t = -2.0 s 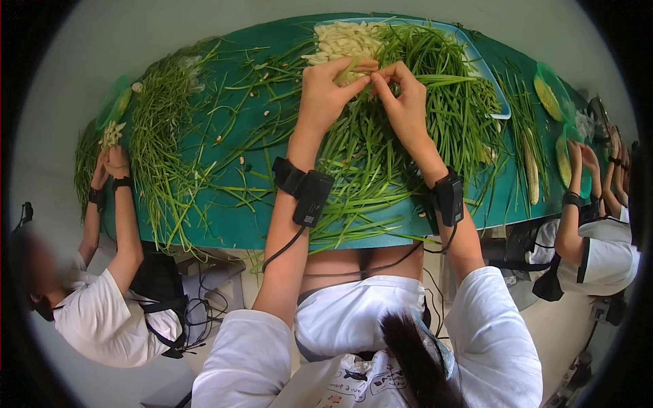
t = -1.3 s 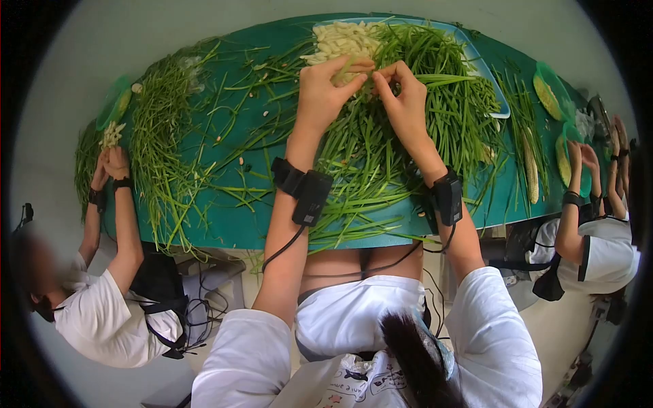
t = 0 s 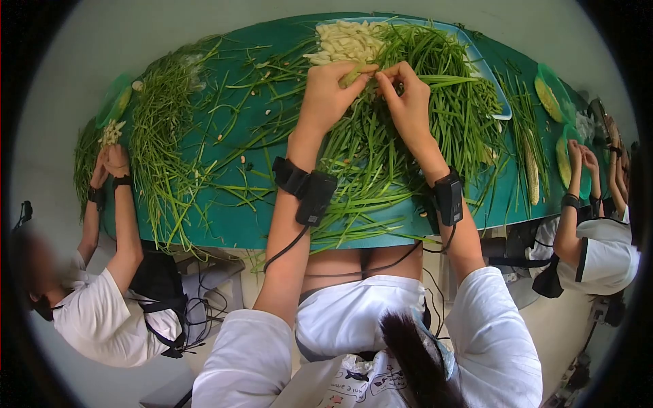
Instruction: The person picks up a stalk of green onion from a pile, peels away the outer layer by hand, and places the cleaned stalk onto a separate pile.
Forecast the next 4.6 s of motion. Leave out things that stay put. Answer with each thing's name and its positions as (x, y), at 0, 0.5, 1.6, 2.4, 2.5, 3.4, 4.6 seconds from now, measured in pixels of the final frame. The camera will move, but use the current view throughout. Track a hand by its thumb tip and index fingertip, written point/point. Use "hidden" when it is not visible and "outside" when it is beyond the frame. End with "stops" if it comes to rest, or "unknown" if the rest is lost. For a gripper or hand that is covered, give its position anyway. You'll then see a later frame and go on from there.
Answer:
left hand: (372, 77)/(372, 62) (365, 72)/(359, 72) (356, 64)/(355, 64) (361, 65)/(351, 65) stops
right hand: (378, 76)/(385, 79) (369, 85)/(378, 83) (374, 83)/(378, 73) (373, 86)/(372, 78) (373, 85)/(370, 78) (376, 82)/(378, 73) (373, 87)/(373, 76)

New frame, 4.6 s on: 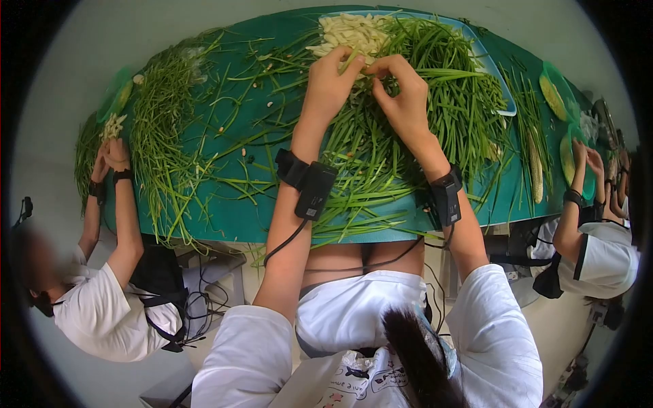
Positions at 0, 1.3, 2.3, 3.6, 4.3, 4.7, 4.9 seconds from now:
left hand: (363, 57)/(353, 59) (373, 70)/(369, 66) (371, 66)/(368, 66) (371, 63)/(357, 54) (370, 61)/(363, 55) stops
right hand: (377, 80)/(377, 69) (385, 70)/(388, 61) (379, 71)/(386, 65) stops

